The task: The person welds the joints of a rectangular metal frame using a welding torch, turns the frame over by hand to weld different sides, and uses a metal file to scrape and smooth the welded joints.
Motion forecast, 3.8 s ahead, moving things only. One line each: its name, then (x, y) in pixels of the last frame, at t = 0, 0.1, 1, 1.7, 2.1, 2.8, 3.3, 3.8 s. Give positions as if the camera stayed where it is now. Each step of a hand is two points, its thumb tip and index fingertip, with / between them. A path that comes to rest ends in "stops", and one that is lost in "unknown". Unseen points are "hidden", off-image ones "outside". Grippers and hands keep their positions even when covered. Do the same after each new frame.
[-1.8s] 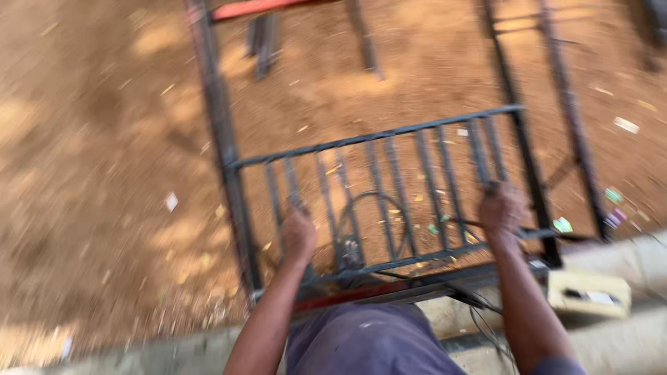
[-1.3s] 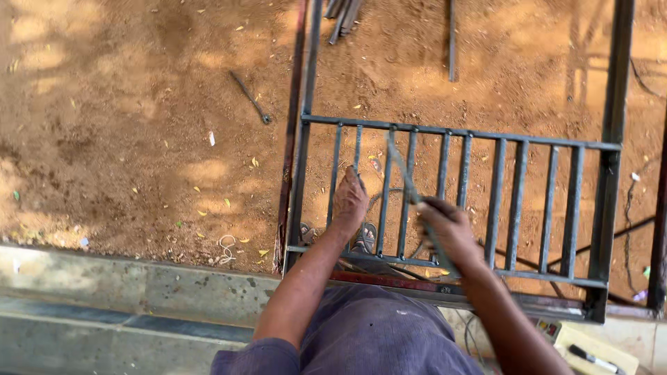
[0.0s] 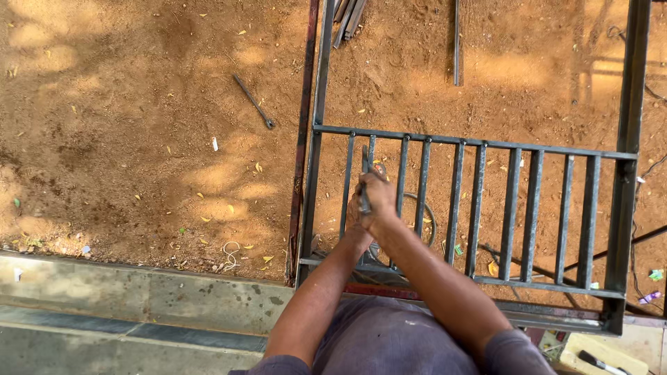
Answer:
short grey square metal rod: (364, 187) (357, 188) (358, 189) (364, 189) (369, 195) (377, 196) (375, 191) (380, 189)
left hand: (382, 200)/(374, 195) (380, 202)/(371, 197) (355, 196)/(354, 186) (357, 199)/(358, 184) (376, 201)/(366, 193) (363, 164)/(367, 172) (376, 174)/(369, 175) (367, 170)/(370, 181)
right hand: (365, 176)/(359, 175) (358, 182)/(354, 177) (357, 177)/(354, 172) (363, 185)/(366, 174) (370, 192)/(370, 178) (377, 191)/(379, 179) (375, 187)/(380, 174) (378, 184)/(378, 173)

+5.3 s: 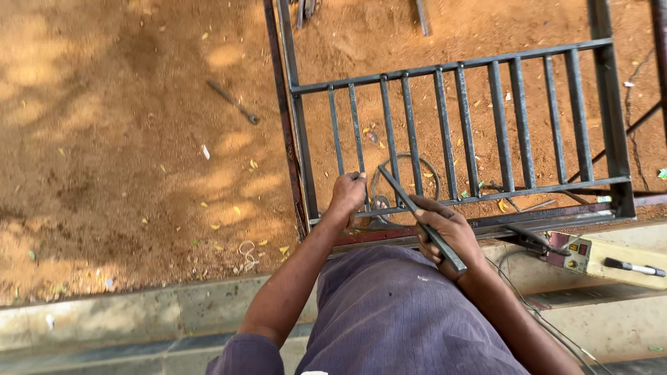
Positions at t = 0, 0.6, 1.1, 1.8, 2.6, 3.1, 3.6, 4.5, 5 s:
short grey square metal rod: (419, 217) (379, 246) (370, 243) (392, 249) (487, 203) (490, 174) (568, 127) (544, 130) (540, 131)
thin grey metal grille bar: (360, 149) (359, 149) (359, 150) (361, 148) (356, 150) (354, 149) (346, 156) (342, 161) (341, 162)
left hand: (365, 173)/(363, 177) (371, 157)/(357, 161) (372, 160)/(354, 152) (371, 152)/(364, 145) (369, 195)/(345, 164) (358, 167)/(353, 163) (351, 133)/(341, 137) (346, 144)/(334, 146) (346, 145)/(331, 144)
right hand: (423, 213)/(410, 200) (380, 241)/(374, 227) (371, 237)/(369, 222) (389, 239)/(384, 226) (483, 203)/(494, 178) (485, 182)/(503, 153) (563, 153)/(571, 145) (543, 140)/(551, 134) (541, 140)/(548, 136)

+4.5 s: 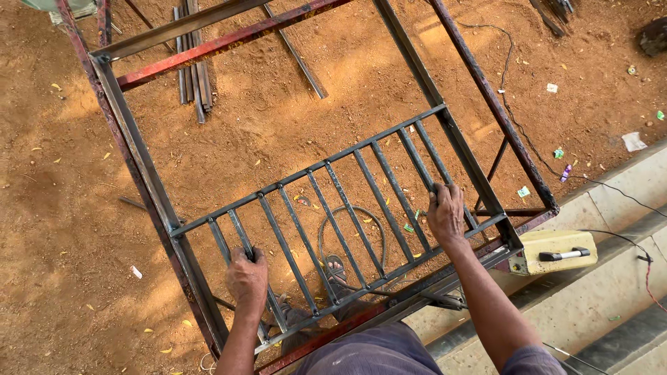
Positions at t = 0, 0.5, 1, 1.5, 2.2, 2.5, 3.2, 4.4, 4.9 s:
short grey square metal rod: (429, 184) (427, 185) (427, 185) (427, 184) (428, 178) (428, 178) (428, 178) (400, 174) (281, 218)
left hand: (256, 251)/(246, 256) (258, 250)/(243, 254) (256, 249)/(246, 257) (260, 246)/(252, 252) (260, 246)/(253, 247) (254, 236)/(242, 232) (251, 224)/(228, 203) (252, 226)/(248, 227) (250, 224)/(252, 229)
right hand: (432, 193)/(437, 185) (431, 193)/(436, 186) (432, 194)/(435, 185) (434, 191)/(437, 189) (391, 315)/(397, 308) (404, 307)/(409, 311) (405, 306)/(423, 313) (402, 187)/(408, 186) (297, 236)/(285, 216)

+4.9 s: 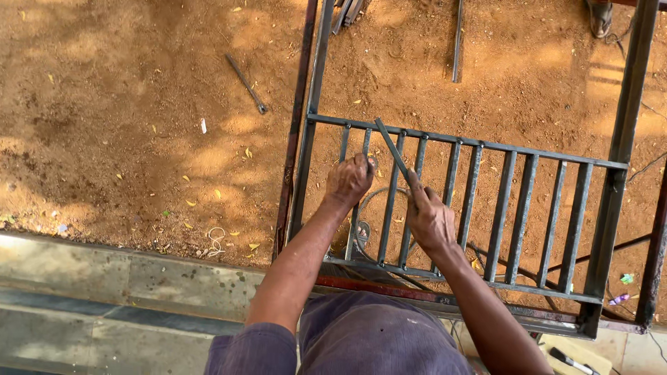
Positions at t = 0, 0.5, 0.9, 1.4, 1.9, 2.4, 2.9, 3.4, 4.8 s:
short grey square metal rod: (405, 172) (403, 166) (402, 167) (406, 164) (401, 169) (421, 183) (519, 227) (553, 232) (553, 220)
left hand: (367, 158)/(363, 163) (370, 162)/(361, 165) (370, 158)/(364, 165) (372, 161)/(364, 164) (368, 161)/(363, 167) (370, 162)/(363, 164) (367, 162)/(363, 130) (365, 162)/(363, 130) (365, 168)/(359, 141)
right hand: (408, 196)/(411, 172) (406, 194)/(414, 171) (404, 195)/(413, 170) (408, 193)/(416, 169) (402, 195)/(405, 171) (423, 206)/(428, 182) (508, 242)/(522, 235) (548, 241)/(552, 246) (548, 216)/(551, 227)

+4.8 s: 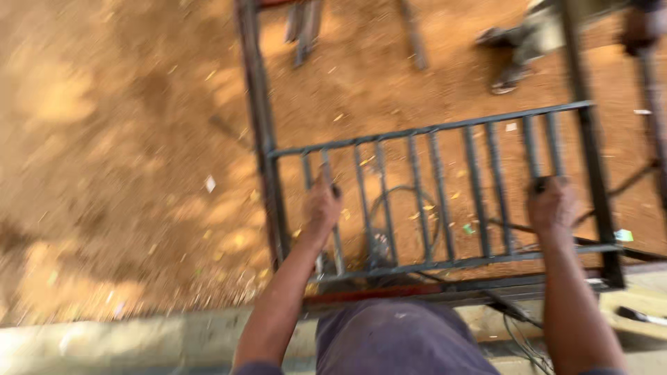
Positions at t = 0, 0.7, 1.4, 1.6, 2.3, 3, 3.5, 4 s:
left hand: (337, 182)/(323, 161) (341, 271)/(325, 244) (345, 254)/(332, 250) (341, 236)/(334, 237) (340, 214)/(337, 216) stops
right hand: (531, 174)/(539, 184) (536, 216)/(547, 215) (531, 216)/(544, 215) (529, 219)/(549, 216) (461, 297)/(463, 308) (499, 288)/(484, 292) (500, 288)/(489, 296) (492, 283)/(483, 289)

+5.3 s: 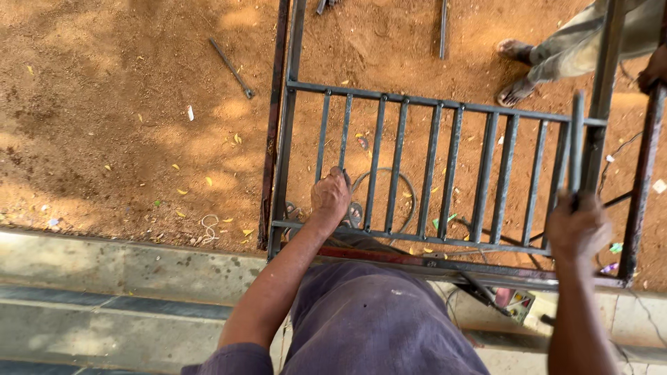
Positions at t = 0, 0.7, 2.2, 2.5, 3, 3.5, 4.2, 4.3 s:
short grey square metal rod: (575, 172) (352, 167) hidden (335, 119) (334, 101) (370, 89) (419, 147) (413, 147)
left hand: (343, 178)/(334, 177) (342, 195)/(338, 197) (345, 191)/(335, 193) (347, 158)/(341, 158) (351, 136)/(343, 140) stops
right hand: (567, 192)/(572, 198) (370, 173)/(382, 171) (354, 136)/(363, 138) (364, 110)/(373, 104) (362, 99)/(373, 93) (382, 82)/(396, 98) (428, 169)/(430, 154) (423, 171)/(425, 155)

